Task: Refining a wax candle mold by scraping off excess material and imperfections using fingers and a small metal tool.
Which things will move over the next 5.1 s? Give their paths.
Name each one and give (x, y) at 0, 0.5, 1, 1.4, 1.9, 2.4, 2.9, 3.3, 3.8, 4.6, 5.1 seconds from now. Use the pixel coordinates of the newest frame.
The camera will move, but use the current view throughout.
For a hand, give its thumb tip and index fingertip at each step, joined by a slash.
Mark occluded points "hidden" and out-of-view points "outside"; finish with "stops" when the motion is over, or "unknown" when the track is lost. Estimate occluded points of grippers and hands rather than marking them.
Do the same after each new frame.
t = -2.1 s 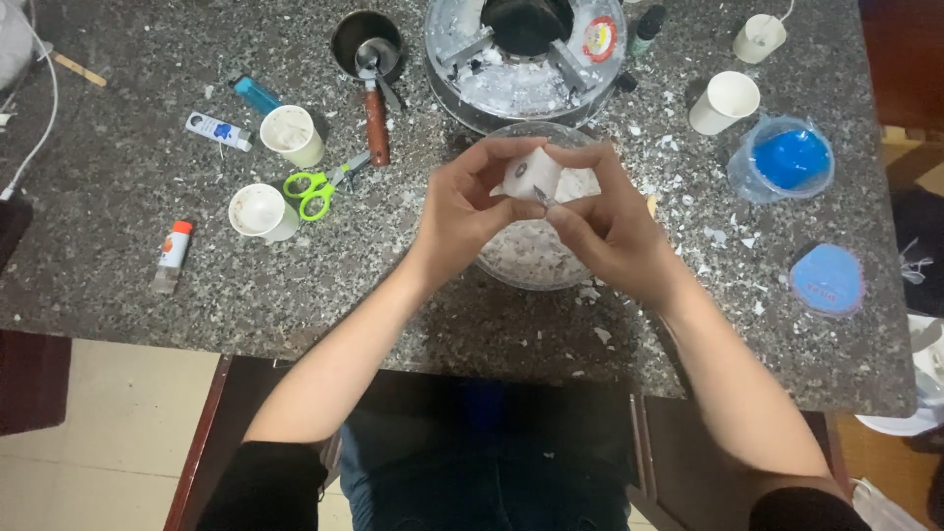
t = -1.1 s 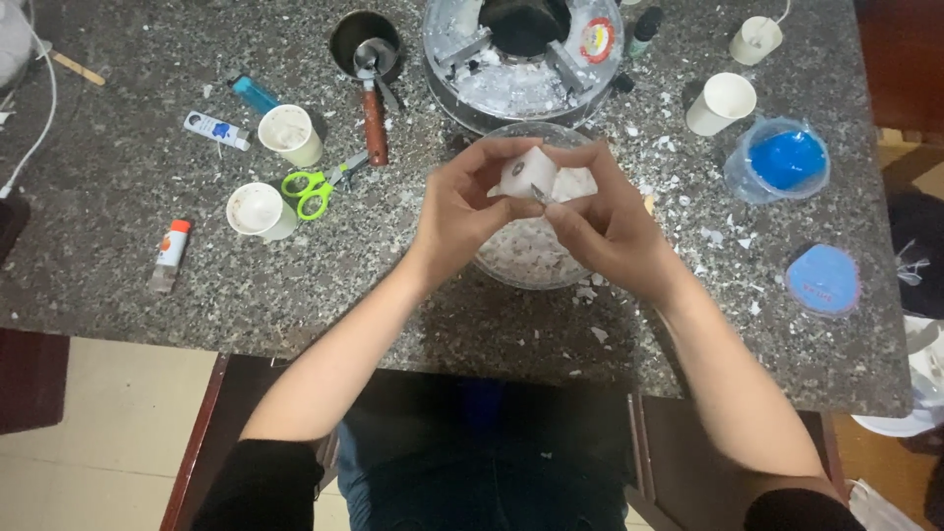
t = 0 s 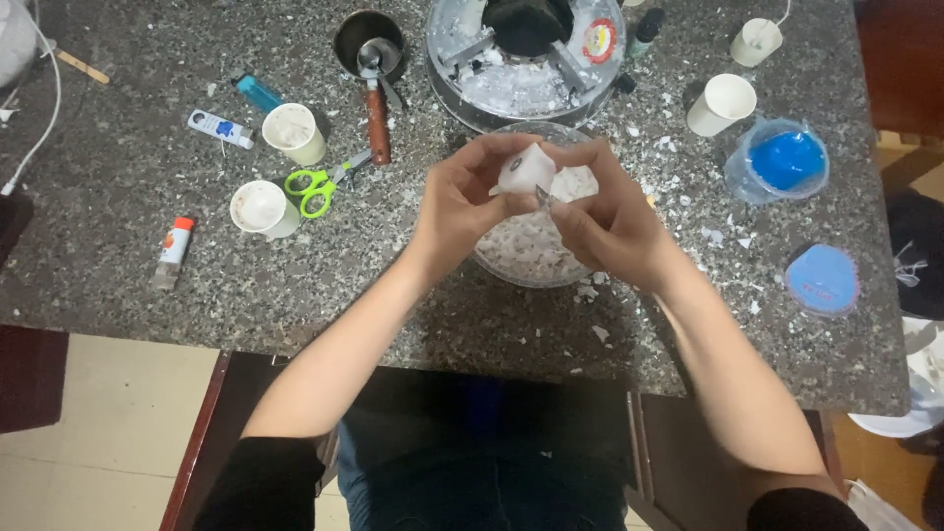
small metal blade tool: (544, 198) (557, 185) (556, 184) (562, 179) (553, 185) (541, 199) (552, 189) (564, 188) (544, 207) (545, 207) (551, 194)
right hand: (561, 207)/(544, 164) (567, 195)/(549, 167) (570, 201)/(558, 174) (573, 189)/(559, 168) (565, 200)/(559, 170) (555, 212)/(543, 159) (561, 200)/(542, 154) (568, 197)/(551, 171) (554, 220)/(542, 166) (559, 218)/(545, 168) (564, 208)/(554, 173)

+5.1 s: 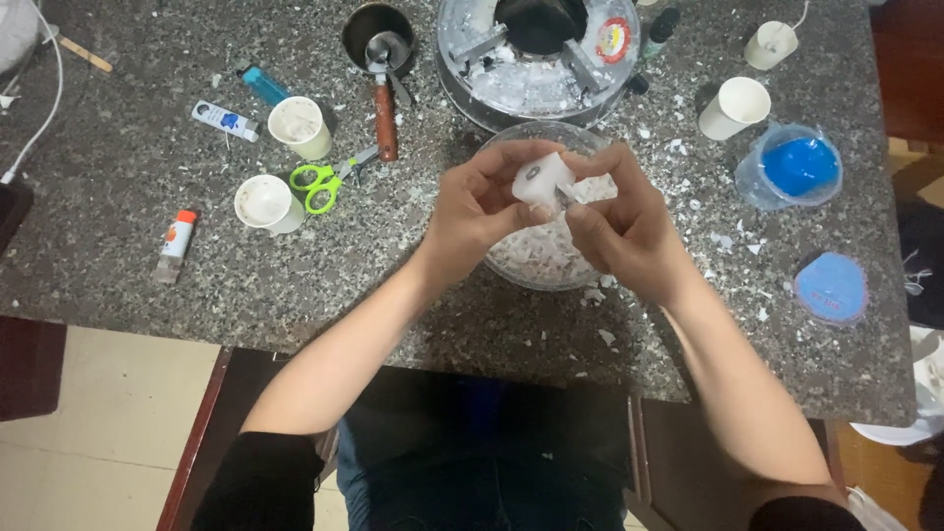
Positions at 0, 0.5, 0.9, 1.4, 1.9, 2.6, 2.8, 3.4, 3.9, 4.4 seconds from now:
white wax candle: (543, 180) (542, 175) (543, 160) (492, 133) (522, 121) (542, 129) (535, 139) (543, 157) (546, 171) (544, 163)
small metal blade tool: (565, 196) (567, 188) (574, 172) (595, 160) (580, 130) (582, 157) (571, 166) (562, 190) (573, 175) (559, 202)
left hand: (559, 213)/(555, 147) (559, 211)/(555, 143) (563, 194)/(549, 126) (498, 128)/(499, 95) (535, 143)/(517, 61) (547, 157)/(551, 104) (521, 143)/(548, 102) (546, 181)/(541, 131) (550, 190)/(550, 139) (549, 188)/(549, 139)
right hand: (578, 211)/(568, 175) (578, 199)/(568, 170) (579, 188)/(564, 145) (609, 172)/(594, 131) (609, 130)/(575, 133) (590, 164)/(579, 115) (580, 179)/(566, 124) (574, 202)/(553, 157) (585, 186)/(570, 169) (569, 210)/(555, 155)

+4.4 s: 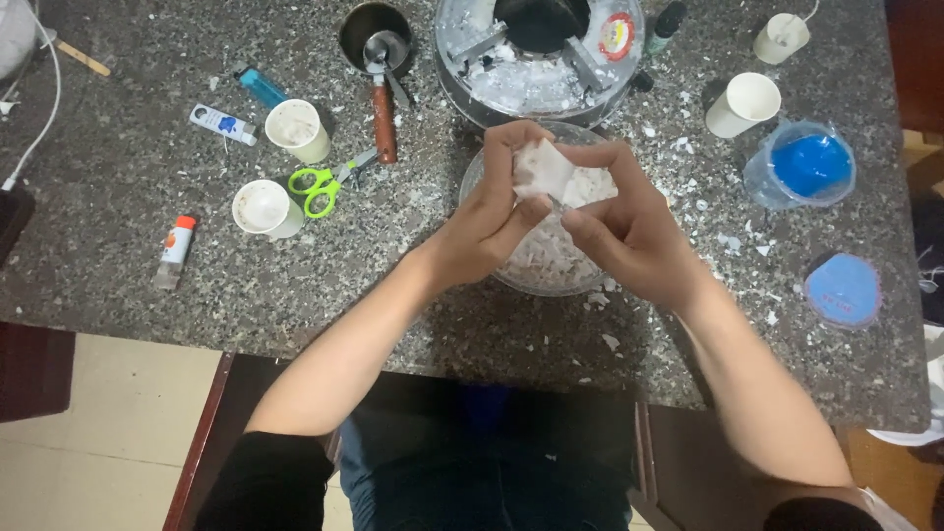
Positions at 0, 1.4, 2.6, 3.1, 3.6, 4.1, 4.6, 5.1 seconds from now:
small metal blade tool: (559, 208) (566, 201) (556, 214) (569, 188) (572, 203) (566, 200) (571, 195) (574, 190)
left hand: (548, 194)/(548, 143) (550, 208)/(560, 147) (539, 208)/(550, 150) (542, 209)/(553, 149) (568, 205)/(554, 132) (575, 207)/(569, 126) stops
right hand: (569, 217)/(554, 160) (579, 213)/(559, 173) (572, 224)/(555, 169) (577, 202)/(567, 170) (584, 212)/(562, 139) (582, 215)/(569, 147) (584, 206)/(580, 157) (586, 198)/(583, 160)

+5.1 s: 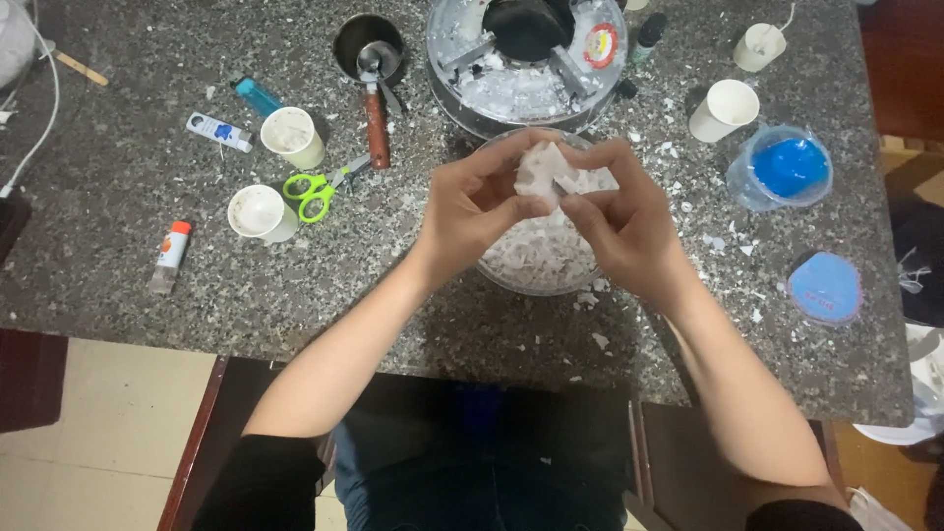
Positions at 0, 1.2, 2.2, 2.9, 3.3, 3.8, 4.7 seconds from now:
white wax candle: (544, 170) (544, 163) (542, 171) (542, 170) (542, 170) (516, 143) (522, 161)
small metal blade tool: (561, 190) (578, 160) (572, 171) (570, 171) (566, 176) (573, 150) (552, 187)
left hand: (566, 207)/(555, 131) (563, 194)/(553, 123) (556, 202)/(549, 136) (559, 204)/(546, 134) (571, 200)/(551, 125) (514, 158)/(511, 96) (537, 185)/(537, 100)
right hand: (572, 198)/(568, 161) (583, 168)/(578, 179) (578, 180)/(561, 206) (572, 175)/(554, 208) (567, 183)/(560, 238) (604, 158)/(575, 226) (555, 197)/(556, 142)

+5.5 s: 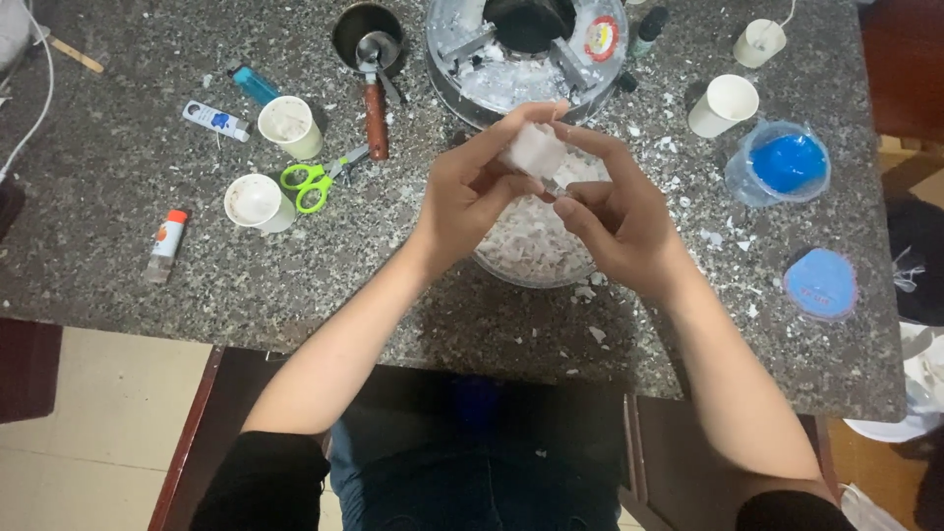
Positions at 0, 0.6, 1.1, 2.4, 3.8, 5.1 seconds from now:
small metal blade tool: (549, 196) (555, 189) (552, 196) (560, 182) (569, 173) (569, 159)
left hand: (543, 176)/(541, 101) (565, 192)/(562, 117) (564, 190)/(553, 116) (554, 184)/(556, 119) (559, 192)/(553, 120) (539, 165)/(552, 108)
right hand: (564, 201)/(557, 131) (570, 202)/(562, 158) (566, 213)/(560, 164) (574, 196)/(568, 170) (582, 187)/(574, 167) (574, 170)/(571, 127)

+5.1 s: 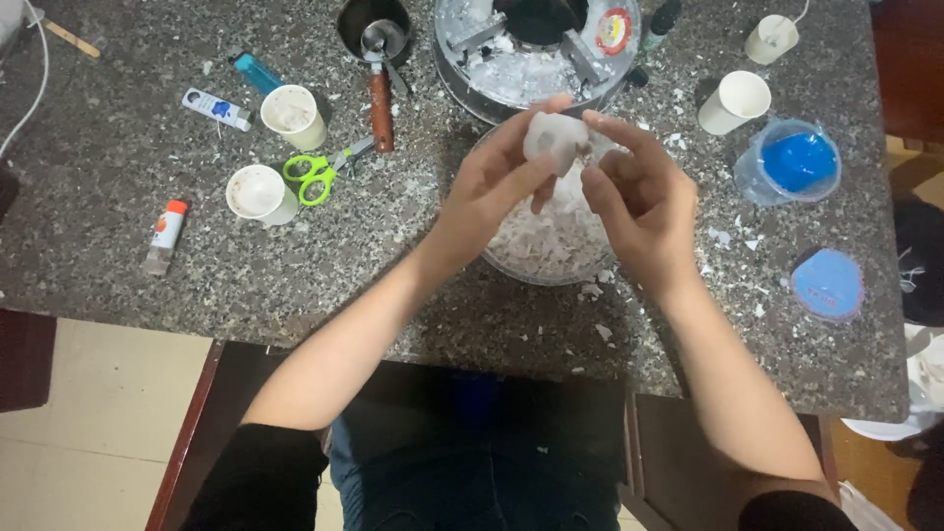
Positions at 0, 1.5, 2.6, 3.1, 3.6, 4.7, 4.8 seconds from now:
white wax candle: (555, 142) (540, 145) (544, 172) stops
small metal blade tool: (586, 155) (594, 139) (564, 189) (569, 185) (544, 206) (548, 198) (549, 195)
left hand: (555, 160)/(569, 102) (564, 171)/(561, 105) (517, 133)/(564, 191) (525, 138)/(586, 140) (519, 143)/(578, 148) stops
right hand: (590, 166)/(589, 122) (624, 157)/(593, 211) (571, 199)/(565, 140) (575, 195)/(567, 149) (556, 209)/(560, 146) (540, 206)/(541, 153) (541, 203)/(543, 152)

